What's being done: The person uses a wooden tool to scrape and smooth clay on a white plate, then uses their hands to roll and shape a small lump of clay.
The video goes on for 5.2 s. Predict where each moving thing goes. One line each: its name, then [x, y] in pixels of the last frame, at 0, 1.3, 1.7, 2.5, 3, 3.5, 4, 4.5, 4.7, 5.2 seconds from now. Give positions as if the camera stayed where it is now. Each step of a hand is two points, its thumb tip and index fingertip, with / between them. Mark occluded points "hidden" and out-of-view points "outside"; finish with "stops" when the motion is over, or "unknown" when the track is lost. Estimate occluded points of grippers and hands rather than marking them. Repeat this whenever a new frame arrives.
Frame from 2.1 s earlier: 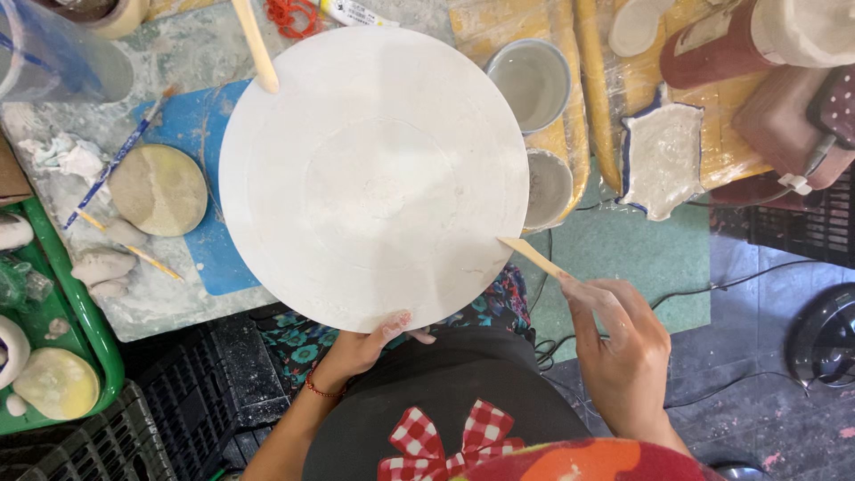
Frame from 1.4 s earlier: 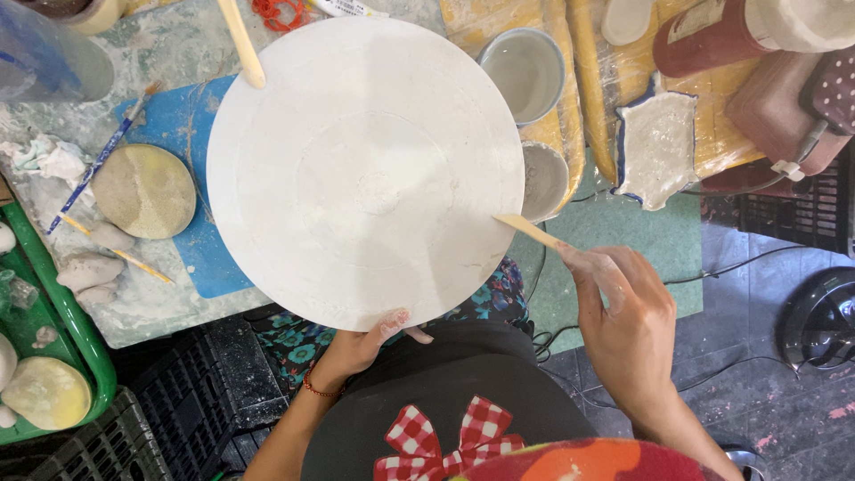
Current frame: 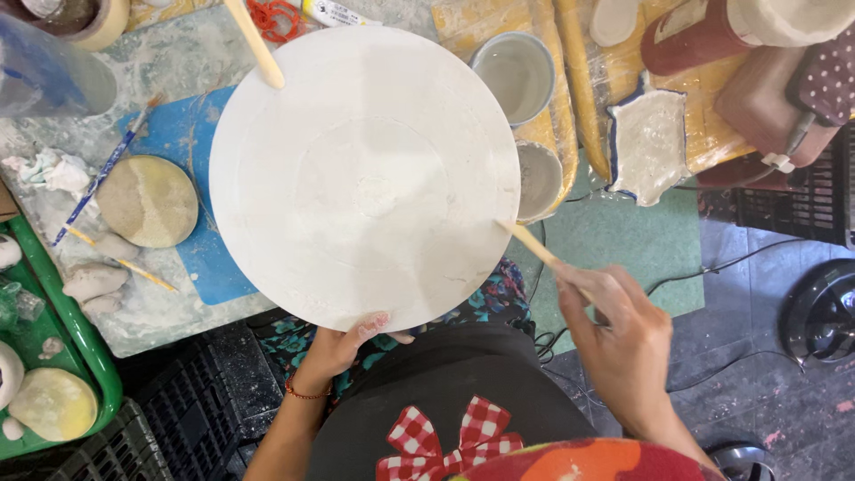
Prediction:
pointed wooden modeling knife: [549, 258] [545, 250] [576, 232] [551, 265] [551, 235] [551, 202] [551, 252] [551, 227] [548, 223] [544, 242]
left hand: [382, 320]/[390, 295] [373, 320]/[383, 301] [375, 319]/[386, 301] [362, 313]/[364, 304] [357, 311]/[363, 306] [356, 313]/[362, 307] [343, 309]/[341, 294] [340, 312]/[337, 289] [342, 311]/[338, 289] [337, 307]/[329, 283]
right hand: [563, 286]/[563, 265] [555, 260]/[557, 244] [583, 239]/[586, 228] [556, 286]/[560, 265] [557, 255]/[562, 240] [560, 224]/[564, 206] [560, 273]/[562, 257] [554, 244]/[561, 230] [549, 239]/[558, 226] [554, 254]/[555, 237]

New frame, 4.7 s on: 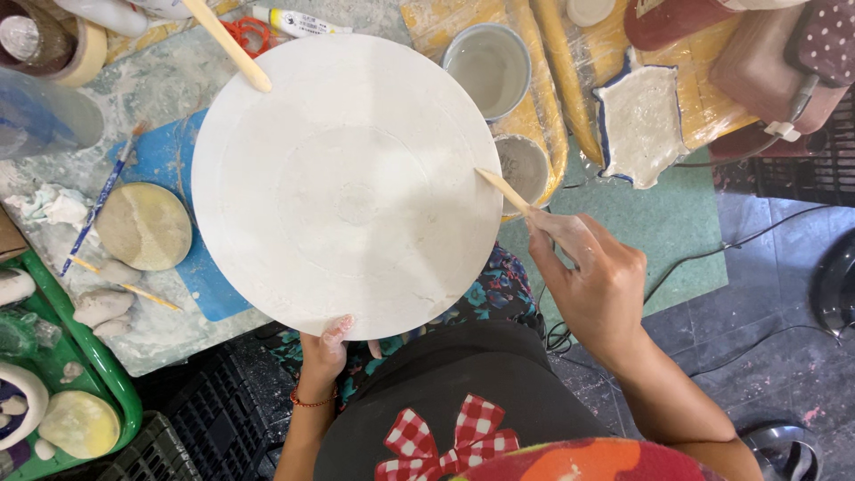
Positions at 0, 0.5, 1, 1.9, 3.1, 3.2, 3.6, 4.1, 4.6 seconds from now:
pointed wooden modeling knife: [529, 212] [527, 232] [550, 237] [532, 213] [531, 235] [544, 234] [541, 241] [579, 263] [557, 242]
left hand: [346, 318]/[342, 297] [340, 314]/[332, 291] [340, 312]/[327, 284] [295, 302]/[296, 284] [291, 297]/[284, 272] [288, 297]/[284, 269] [285, 295]/[278, 267] [278, 288]/[252, 259] [269, 287]/[252, 252]
right hand: [532, 229]/[539, 215] [538, 244]/[538, 226] [556, 250]/[555, 235] [543, 229]/[545, 210] [536, 242]/[550, 241] [550, 241]/[562, 241] [546, 251]/[560, 248] [592, 267]/[596, 268] [574, 272]/[566, 237]

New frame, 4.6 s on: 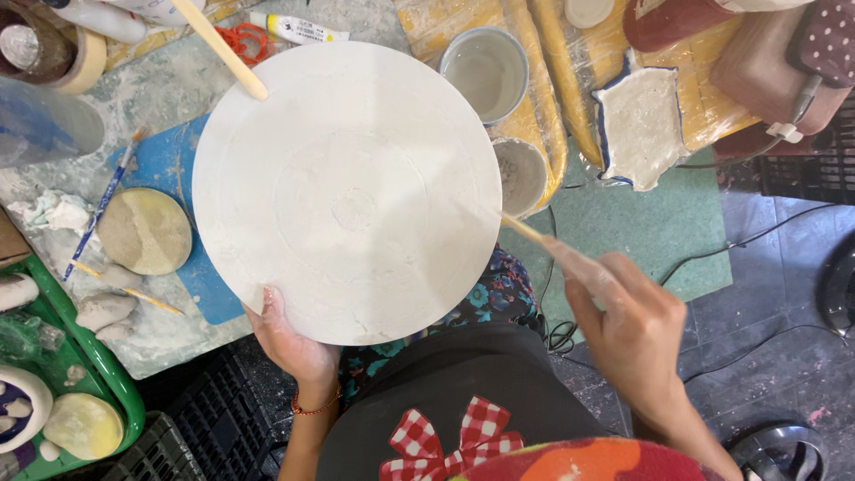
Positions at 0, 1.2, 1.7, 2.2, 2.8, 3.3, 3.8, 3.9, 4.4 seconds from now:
pointed wooden modeling knife: [550, 246] [518, 200] [520, 215] [524, 234] [519, 197] [514, 238] [546, 237] [535, 247] [525, 250]
left hand: [266, 292]/[250, 257] [256, 289]/[226, 259] [253, 280]/[230, 250] [239, 281]/[215, 259] [243, 278]/[217, 258] [237, 265]/[221, 238] [238, 276]/[229, 235] [236, 275]/[229, 231] [237, 274]/[196, 232]
right hand: [568, 276]/[559, 241] [551, 225]/[518, 195] [550, 243]/[523, 210] [550, 258]/[527, 231] [541, 222]/[522, 195] [520, 250]/[519, 226] [554, 249]/[554, 230] [537, 259]/[540, 241] [532, 267]/[528, 246]

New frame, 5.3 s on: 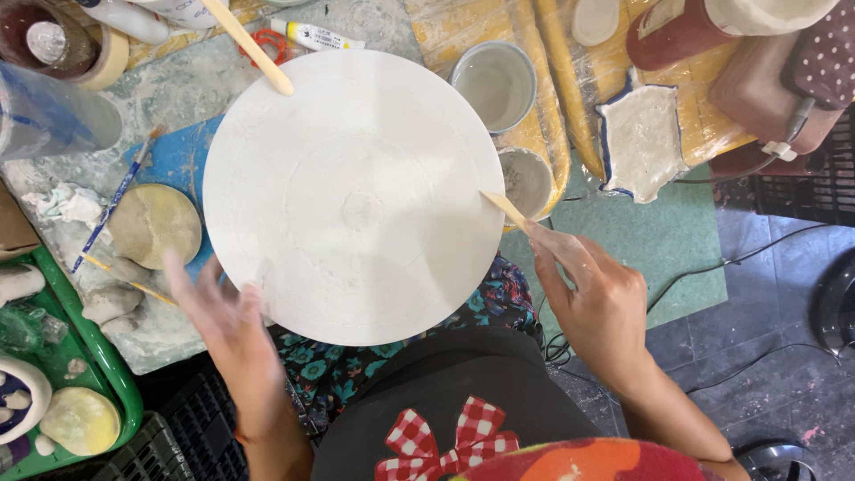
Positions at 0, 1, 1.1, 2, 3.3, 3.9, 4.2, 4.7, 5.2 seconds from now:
round white turntable plate: [354, 198] [350, 191] [352, 192] [354, 195] [364, 202] [343, 217] [315, 240] [315, 250] [328, 235]
pointed wooden modeling knife: [530, 228] [530, 208] [532, 206] [523, 222] [450, 266] [476, 251] [494, 237] [492, 235] [477, 229]
left hand: [249, 289]/[171, 259] [402, 320]/[431, 297] [398, 321]/[429, 298] [386, 323]/[425, 306] [413, 335]/[396, 300] [344, 322]/[302, 269] [297, 307]/[265, 272] [270, 302]/[249, 266] [320, 349]/[314, 327]
right hand: [538, 251]/[535, 224] [537, 229]/[535, 204] [540, 225]/[538, 200] [537, 233]/[534, 215] [465, 288]/[455, 268] [487, 263]/[485, 248] [503, 250]/[506, 229] [500, 243]/[504, 218] [488, 239]/[490, 212]

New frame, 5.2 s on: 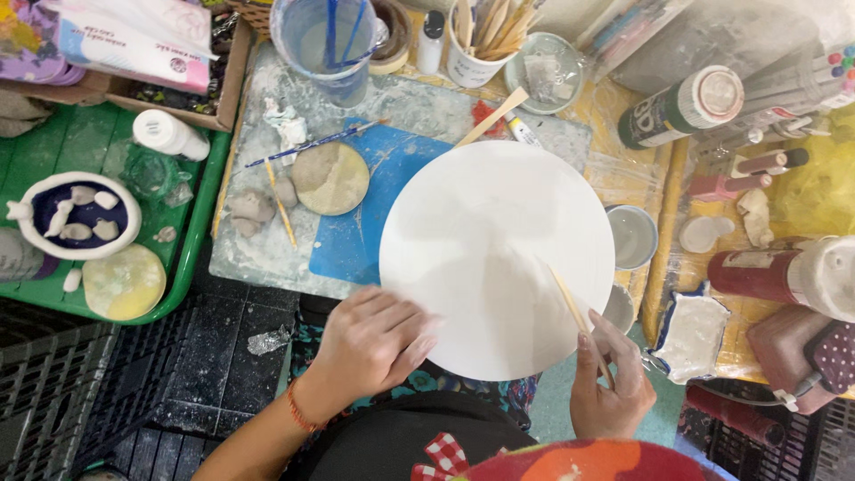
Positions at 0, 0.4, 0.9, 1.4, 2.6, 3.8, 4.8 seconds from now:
round white turntable plate: [497, 259] [494, 262] [474, 246] [464, 245] [478, 246] stops
pointed wooden modeling knife: [580, 323] [596, 316] [543, 283] [608, 290] hidden hidden hidden
left hand: [431, 338]/[433, 318] [489, 312]/[500, 255] [451, 284]/[457, 235] [487, 319]/[488, 252] [473, 309]/[473, 251] [410, 283]/[408, 224] [379, 306]/[401, 285]
right hand: [585, 335]/[599, 317] [606, 331]/[608, 312] [552, 299]/[551, 280] [610, 310]/[622, 292] [601, 262]/[621, 232] [430, 357]/[438, 278] [643, 266]/[624, 238]

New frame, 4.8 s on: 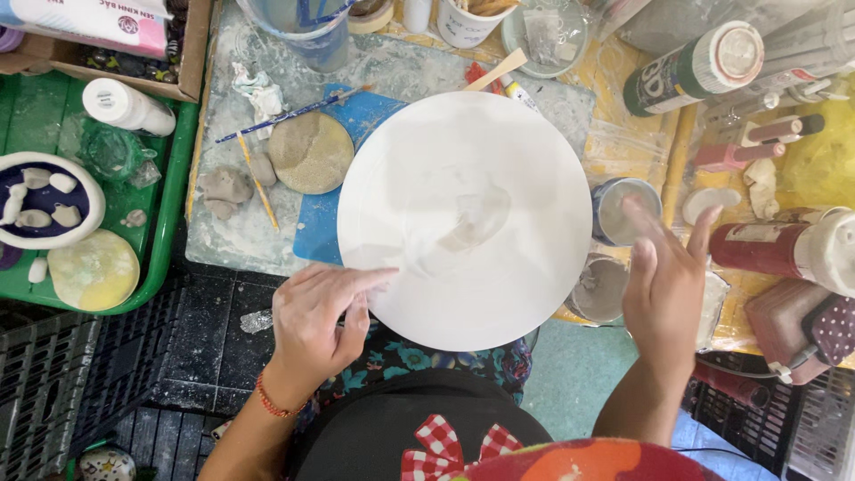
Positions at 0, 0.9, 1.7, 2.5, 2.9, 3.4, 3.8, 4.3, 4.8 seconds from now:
left hand: [365, 287]/[388, 264] [392, 265]/[400, 227] [397, 216]/[397, 159] [336, 181]/[338, 138] [266, 248]/[306, 264] [343, 129]/[395, 106] [236, 212]/[292, 187] [345, 191]/[370, 138] [313, 187]/[343, 173]
right hand: [641, 236]/[620, 206] [458, 308]/[488, 237] [461, 283]/[501, 207] [620, 223]/[640, 195] [601, 226]/[604, 215] [615, 223]/[604, 216] [472, 304]/[488, 237] [465, 313]/[496, 246] [447, 334]/[464, 261]

